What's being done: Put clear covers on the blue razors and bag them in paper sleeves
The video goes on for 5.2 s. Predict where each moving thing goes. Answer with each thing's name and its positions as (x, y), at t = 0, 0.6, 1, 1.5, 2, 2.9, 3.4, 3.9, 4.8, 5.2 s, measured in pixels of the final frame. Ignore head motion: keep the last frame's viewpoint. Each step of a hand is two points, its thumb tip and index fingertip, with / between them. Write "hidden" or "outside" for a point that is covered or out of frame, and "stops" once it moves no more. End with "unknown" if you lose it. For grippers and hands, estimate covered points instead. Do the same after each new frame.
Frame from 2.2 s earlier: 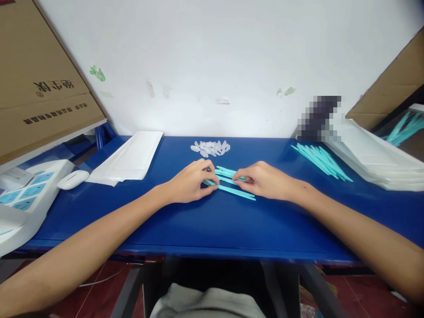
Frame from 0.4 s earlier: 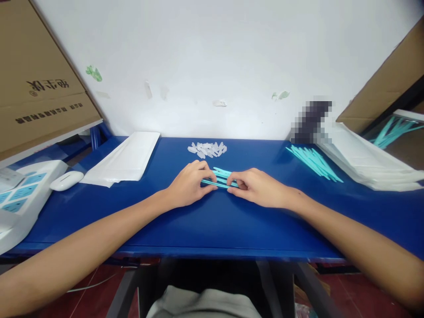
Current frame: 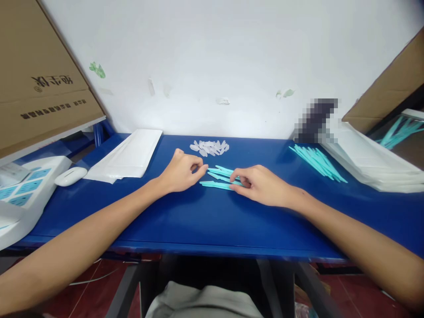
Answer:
blue razor: (227, 179) (226, 182) (228, 183) (228, 185) (230, 190) stops
left hand: (207, 166)/(195, 176) (206, 169)/(193, 179) (213, 185)/(218, 181) (214, 183)/(221, 184) (213, 185)/(222, 187) (211, 180)/(216, 177) (212, 179)/(216, 175) (212, 180)/(216, 178) (210, 173)/(215, 170) (211, 178)/(218, 174)
right hand: (231, 187)/(233, 187) (234, 185)/(239, 189) (236, 180)/(245, 178) (236, 183)/(229, 181) (235, 182)/(227, 180) (233, 182)/(235, 182) (233, 182)/(236, 185) (232, 183)/(237, 184) (237, 177)/(235, 180) (238, 180)/(238, 182)

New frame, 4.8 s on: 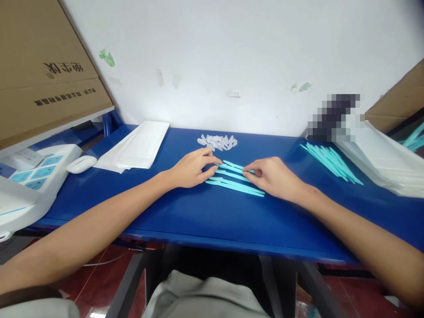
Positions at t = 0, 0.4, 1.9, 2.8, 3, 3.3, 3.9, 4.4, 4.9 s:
blue razor: hidden hidden hidden hidden hidden hidden hidden (309, 155) (252, 158)
blue razor: hidden hidden hidden hidden hidden hidden hidden (313, 153) (256, 156)
left hand: (218, 168)/(223, 165) (219, 172)/(225, 169) (217, 175)/(228, 174) (200, 155)/(207, 145) (202, 156)/(207, 146) (203, 155)/(210, 147) (205, 155)/(211, 149) (205, 156)/(211, 150) (208, 153)/(214, 151)
right hand: (245, 173)/(242, 176) (247, 176)/(245, 178) (247, 168)/(238, 163) (248, 166)/(246, 168) (245, 170)/(242, 172) (264, 153)/(261, 150) (316, 156)/(320, 154) (308, 155)/(306, 154) (261, 159)/(256, 155)

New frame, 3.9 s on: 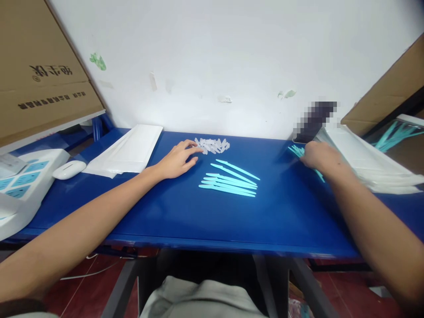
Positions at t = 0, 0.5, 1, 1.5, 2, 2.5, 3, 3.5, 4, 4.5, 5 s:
blue razor: hidden (297, 157) (244, 161) (243, 163) (243, 163) (242, 165) (242, 165) (242, 165) (242, 165) (242, 165) (247, 168)
blue razor: hidden (299, 155) (247, 159) (246, 159) (246, 160) (243, 159) (243, 159) (243, 159) (248, 162) (255, 162) (255, 162)
left hand: (198, 158)/(204, 153) (199, 159)/(204, 154) (201, 157)/(208, 155) (214, 168)/(220, 161) (213, 170)/(220, 164) (217, 183)/(223, 164) (216, 177)/(221, 162) (216, 176)/(222, 164) (216, 174)/(224, 163) (213, 165)/(220, 160) (247, 163)/(251, 158)
right hand: (303, 158)/(306, 156) (295, 157)/(294, 156) (252, 161)/(248, 158) (250, 160)/(244, 158) (246, 164)/(241, 162) (236, 180)/(229, 164) (236, 178)/(227, 164) (239, 175)/(231, 170) (255, 162)/(248, 159) (282, 150)/(282, 152) (289, 157)/(290, 158)

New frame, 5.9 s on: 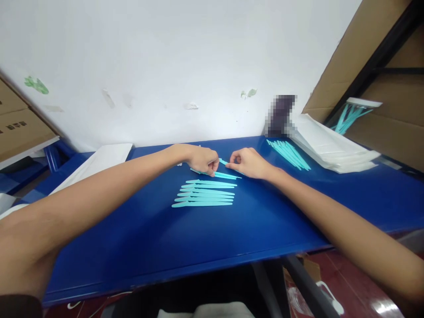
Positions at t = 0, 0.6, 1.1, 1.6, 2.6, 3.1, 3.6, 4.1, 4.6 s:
blue razor: (219, 175) (217, 175) (217, 171) (217, 179) (210, 180) (210, 181) stops
blue razor: (219, 172) (220, 172) (222, 170) (216, 173) (210, 174) (211, 176) stops
blue razor: (227, 163) (225, 166) (223, 167) (220, 167) (215, 168) (215, 168) (215, 168) (217, 169) (211, 173)
left hand: (212, 176)/(210, 176) (209, 175)/(207, 174) (212, 170)/(212, 170) (209, 179)/(212, 171) (184, 177)/(190, 174) (185, 181)/(195, 172) (185, 184)/(193, 176) (188, 185)/(195, 170) (186, 181)/(194, 172)
right hand: (226, 165)/(232, 167) (228, 166)/(230, 169) (225, 166)/(224, 167) (222, 173)/(221, 173) (224, 182)/(225, 184) (226, 183)/(227, 185) (217, 182)/(221, 182) (227, 167)/(226, 170) (213, 179)/(209, 173)

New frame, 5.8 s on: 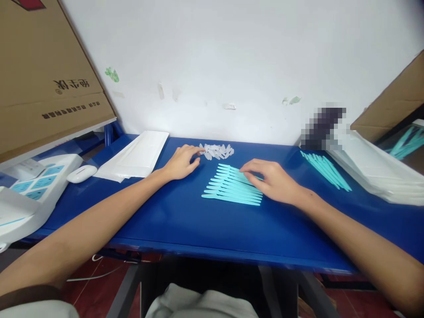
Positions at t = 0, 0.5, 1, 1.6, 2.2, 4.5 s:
left hand: (200, 160)/(206, 152) (206, 168)/(211, 163) (207, 168)/(211, 170) stops
right hand: (245, 174)/(238, 176) (245, 166)/(241, 166) (244, 168)/(241, 165) (243, 172)/(240, 169) (248, 166)/(244, 164) unknown

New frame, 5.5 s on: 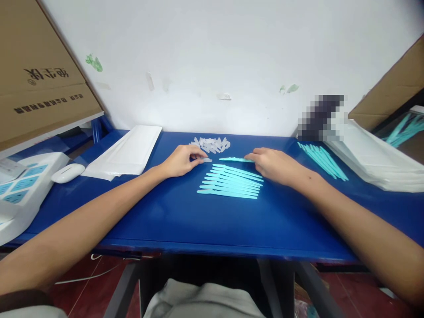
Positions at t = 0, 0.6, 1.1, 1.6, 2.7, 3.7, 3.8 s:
blue razor: (241, 160) (243, 157) (249, 150) (249, 149) (245, 156) stops
left hand: (205, 161)/(208, 160) (204, 161)/(208, 158) (204, 161)/(207, 158) (204, 163)/(206, 163) (190, 161)/(192, 163) (201, 163)/(204, 163) (201, 162)/(204, 162)
right hand: (257, 163)/(246, 160) (256, 160)/(246, 158) (248, 163)/(248, 154) (252, 154)/(247, 153) (248, 159)/(245, 162) stops

